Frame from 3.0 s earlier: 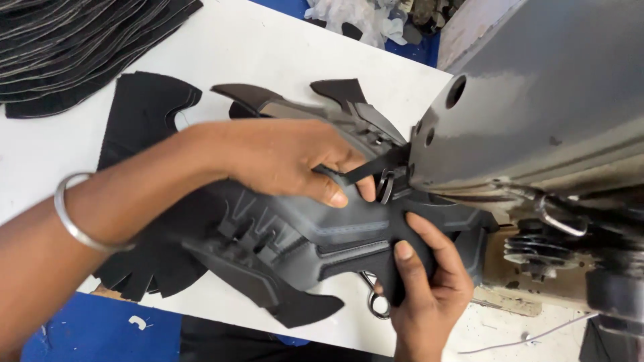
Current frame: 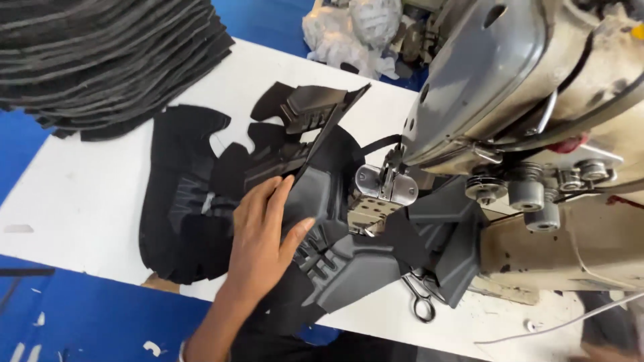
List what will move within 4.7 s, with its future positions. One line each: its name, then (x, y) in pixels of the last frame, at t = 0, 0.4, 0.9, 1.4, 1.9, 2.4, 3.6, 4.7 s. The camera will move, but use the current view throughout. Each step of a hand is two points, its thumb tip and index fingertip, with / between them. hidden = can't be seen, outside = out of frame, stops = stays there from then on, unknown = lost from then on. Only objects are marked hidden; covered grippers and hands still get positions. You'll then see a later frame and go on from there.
black shoe upper with grey molded panels: (322, 231) (284, 256) stops
small metal bobbin cover plate: (404, 189) (385, 190) (385, 215) (384, 242) hidden hidden hidden (427, 220)
small round metal bobbin: hidden hidden (378, 200) (378, 200) (378, 200) (378, 200) (484, 199) hidden
left hand: (310, 219)/(292, 178) (318, 313)/(317, 301) (385, 286)/(387, 269) (374, 224)/(376, 253) (363, 222)/(361, 203) (358, 228)/(363, 210) (410, 203)/(409, 179) (400, 296)/(399, 278)
right hand: (525, 352)/(521, 329) (386, 179)/(394, 200) (492, 184)/(483, 191) (392, 262)/(395, 252) (400, 184)/(405, 185) (415, 181)/(413, 175) (430, 209)/(442, 194) (636, 294)/(605, 309)

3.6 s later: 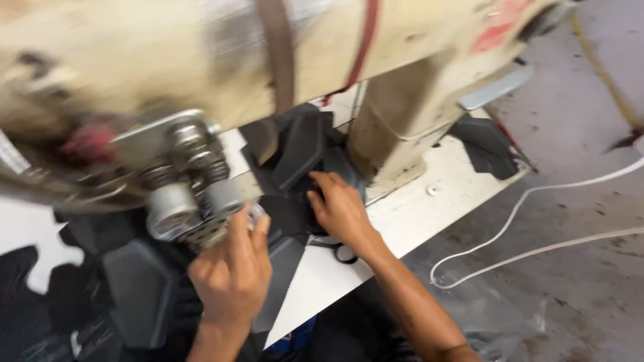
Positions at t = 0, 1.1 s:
left hand: (266, 216)/(243, 201) (335, 282)/(326, 267)
right hand: (311, 193)/(313, 173) (496, 154)/(486, 179)

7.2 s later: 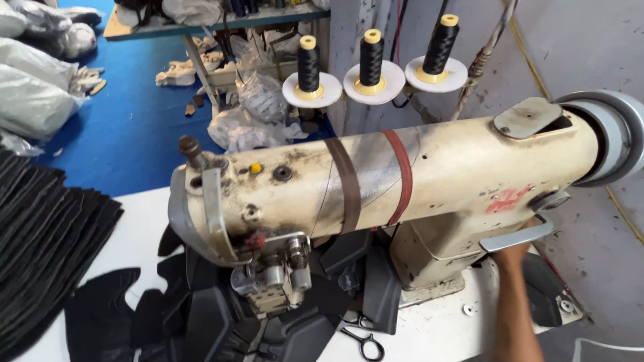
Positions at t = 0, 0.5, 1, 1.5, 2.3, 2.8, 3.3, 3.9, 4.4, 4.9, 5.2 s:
black-handled scissors: (360, 339) (360, 339) (360, 339) (360, 339) (360, 339) (360, 339) (352, 339) (381, 354) (295, 360) (368, 278) (364, 287)
small round metal bobbin: hidden hidden hidden outside (241, 291) (246, 282) stops
right hand: (498, 213)/(505, 204) (490, 266)/(484, 251) unknown

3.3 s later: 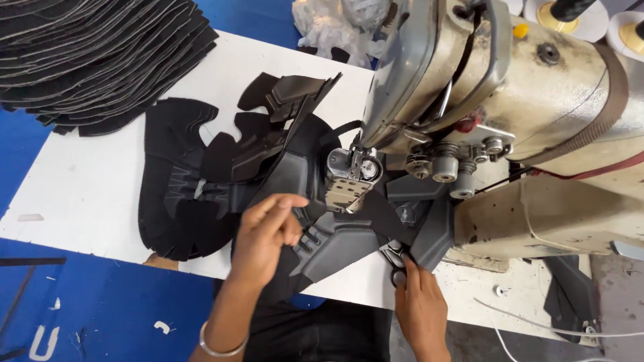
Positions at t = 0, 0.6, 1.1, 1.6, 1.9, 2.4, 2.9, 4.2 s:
black-handled scissors: (394, 261) (409, 285) (353, 258) (442, 215) (440, 217) (436, 223) (427, 235) (427, 235)
small metal bobbin cover plate: (406, 213) (406, 213) (406, 213) (406, 213) (410, 202) (415, 235) (406, 179) (379, 176)
left hand: (287, 201)/(306, 206) (288, 228)/(302, 233) (269, 255)/(281, 264) (67, 299)/(40, 309) (225, 267)/(219, 255) (401, 219)/(405, 231) (357, 241)/(355, 226) (350, 251)/(350, 244)
right hand: (402, 281)/(410, 258) (408, 320)/(414, 295) (354, 292)/(346, 268) (436, 231)/(451, 216) (418, 202)/(420, 189) (425, 232)/(428, 227) (412, 182)/(412, 173) (383, 177)/(381, 163)

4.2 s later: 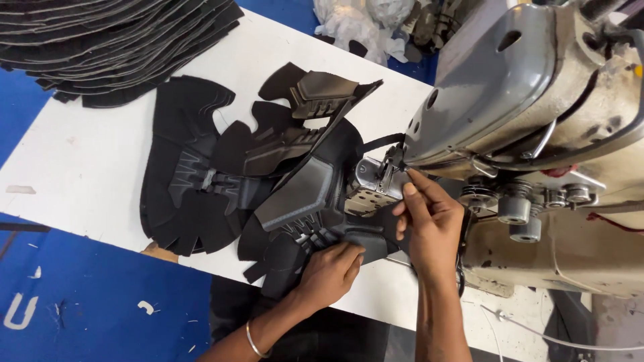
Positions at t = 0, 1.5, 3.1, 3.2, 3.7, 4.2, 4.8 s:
black shoe upper with grey molded panels: (307, 226) (291, 219) (327, 201) (327, 202) (345, 204) (326, 200) (327, 187)
narrow black webbing strap: (382, 142) (382, 142) (382, 132) (384, 134) (399, 143) (380, 142) (373, 133)
left hand: (360, 259)/(360, 250) (284, 125)/(286, 127) (369, 175)/(367, 155) (370, 175)/(373, 158) (388, 185)/(393, 168) (369, 182)/(374, 161) (369, 160)/(378, 140)
right hand: (408, 187)/(405, 172) (424, 147)/(422, 134) (453, 232)/(449, 220) (477, 239)/(471, 230) unknown

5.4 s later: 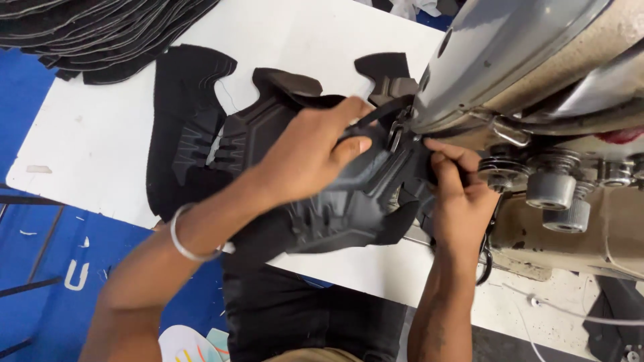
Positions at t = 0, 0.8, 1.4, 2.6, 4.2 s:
black shoe upper with grey molded panels: (337, 186) (349, 196) (360, 206) (421, 195) (328, 89)
left hand: (374, 141)/(365, 120) (368, 154)/(377, 130) (371, 139)/(373, 115) (362, 198)/(367, 170) (357, 164)/(359, 118)
right hand: (442, 156)/(436, 147) (454, 142)/(457, 137) (385, 284)/(413, 249) (429, 261)/(449, 231) (489, 214)/(524, 202)

